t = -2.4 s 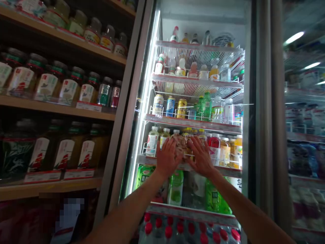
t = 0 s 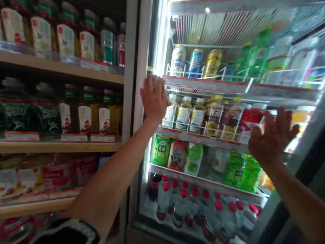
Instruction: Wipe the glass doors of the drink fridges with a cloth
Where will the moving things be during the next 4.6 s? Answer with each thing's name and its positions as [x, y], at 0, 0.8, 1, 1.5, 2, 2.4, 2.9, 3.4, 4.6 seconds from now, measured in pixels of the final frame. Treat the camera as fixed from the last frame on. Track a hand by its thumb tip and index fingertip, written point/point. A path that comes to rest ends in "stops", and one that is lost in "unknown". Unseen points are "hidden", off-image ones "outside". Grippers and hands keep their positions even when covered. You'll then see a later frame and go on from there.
crumpled beige cloth: hidden [170, 113] [206, 132] [191, 133] [168, 121] [190, 122] [188, 117] [185, 126] [161, 126]
right hand: [255, 125]/[268, 109] [231, 141]/[245, 126] [226, 140]/[241, 126] [226, 142]/[240, 127] [223, 144]/[233, 130] [222, 144]/[235, 129] [222, 144]/[234, 129] [223, 144]/[234, 130] [223, 145]/[232, 131]

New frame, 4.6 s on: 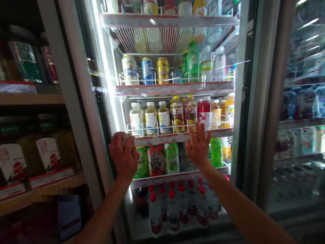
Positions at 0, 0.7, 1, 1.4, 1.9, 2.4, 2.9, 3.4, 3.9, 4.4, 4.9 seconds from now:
crumpled beige cloth: [125, 140] [140, 138] [161, 139] [159, 146] [181, 136] [193, 108] hidden hidden hidden hidden [162, 113]
left hand: [137, 149]/[136, 138] [152, 148]/[155, 138] [161, 146]/[166, 138] [158, 153]/[163, 145] [181, 143]/[189, 136] [198, 127]/[204, 119] [226, 132]/[232, 127] [225, 158]/[231, 156] [201, 156]/[209, 152] [185, 154]/[194, 150] [162, 126]/[169, 118]
right hand: [187, 139]/[189, 125] [177, 148]/[174, 137] [178, 149]/[174, 138] [190, 138]/[191, 124] [205, 136]/[209, 122] [219, 137]/[225, 123] [233, 142]/[243, 129] [240, 146]/[249, 133] [221, 149]/[228, 135] [207, 150]/[209, 136] [189, 138]/[190, 123]

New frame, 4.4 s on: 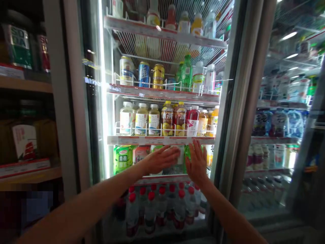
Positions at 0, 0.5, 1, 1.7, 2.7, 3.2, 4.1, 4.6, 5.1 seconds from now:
crumpled beige cloth: hidden [150, 115] [115, 93] [132, 95] [96, 61] [93, 49] [107, 39] [105, 5] outside
left hand: [168, 157]/[176, 154] [149, 128]/[156, 121] [128, 108]/[132, 96] [133, 106]/[137, 97] [119, 74]/[119, 63] [107, 57]/[105, 44] [121, 52]/[121, 40] [125, 23]/[126, 12] outside
right hand: [187, 155]/[190, 143] [172, 142]/[173, 128] [167, 140]/[166, 126] [170, 120]/[169, 106] [175, 111]/[175, 95] [179, 97]/[179, 85] [166, 68]/[167, 52] [161, 31]/[163, 16] [159, 12]/outside

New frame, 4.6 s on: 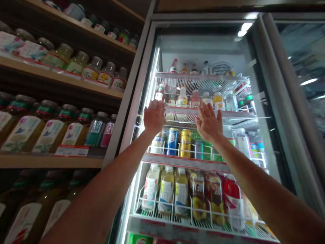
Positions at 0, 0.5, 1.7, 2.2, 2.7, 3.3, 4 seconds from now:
crumpled beige cloth: [157, 107] [162, 88] [179, 67] [203, 65] [245, 61] [249, 52] [187, 60]
left hand: [168, 115]/[170, 108] [168, 92]/[169, 86] [179, 74]/[178, 60] [173, 74]/[168, 66] [173, 74]/[167, 67] [172, 75]/[166, 68] [172, 76]/[163, 68]
right hand: [196, 118]/[197, 107] [194, 104]/[191, 91] [182, 76]/[180, 69] [201, 71]/[200, 64] [238, 69]/[237, 62] [240, 59]/[239, 55] [190, 68]/[185, 61]

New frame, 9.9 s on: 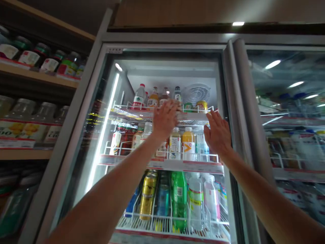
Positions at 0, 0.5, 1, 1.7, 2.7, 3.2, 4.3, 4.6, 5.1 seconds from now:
crumpled beige cloth: [172, 108] [210, 139] [195, 148] [109, 138] [116, 140] [126, 140] [126, 153] [117, 157] [126, 165]
left hand: [177, 118]/[180, 106] [209, 153]/[216, 139] [189, 155]/[193, 142] [123, 142]/[119, 130] [124, 147]/[121, 134] [134, 151]/[131, 137] [122, 162]/[123, 147] [116, 168]/[116, 152] [121, 173]/[121, 157]
right hand: [205, 126]/[207, 113] [226, 130]/[227, 114] [203, 147]/[201, 133] [176, 148]/[176, 135] [177, 149]/[177, 136] [178, 149]/[178, 136] [155, 159]/[153, 145] stops

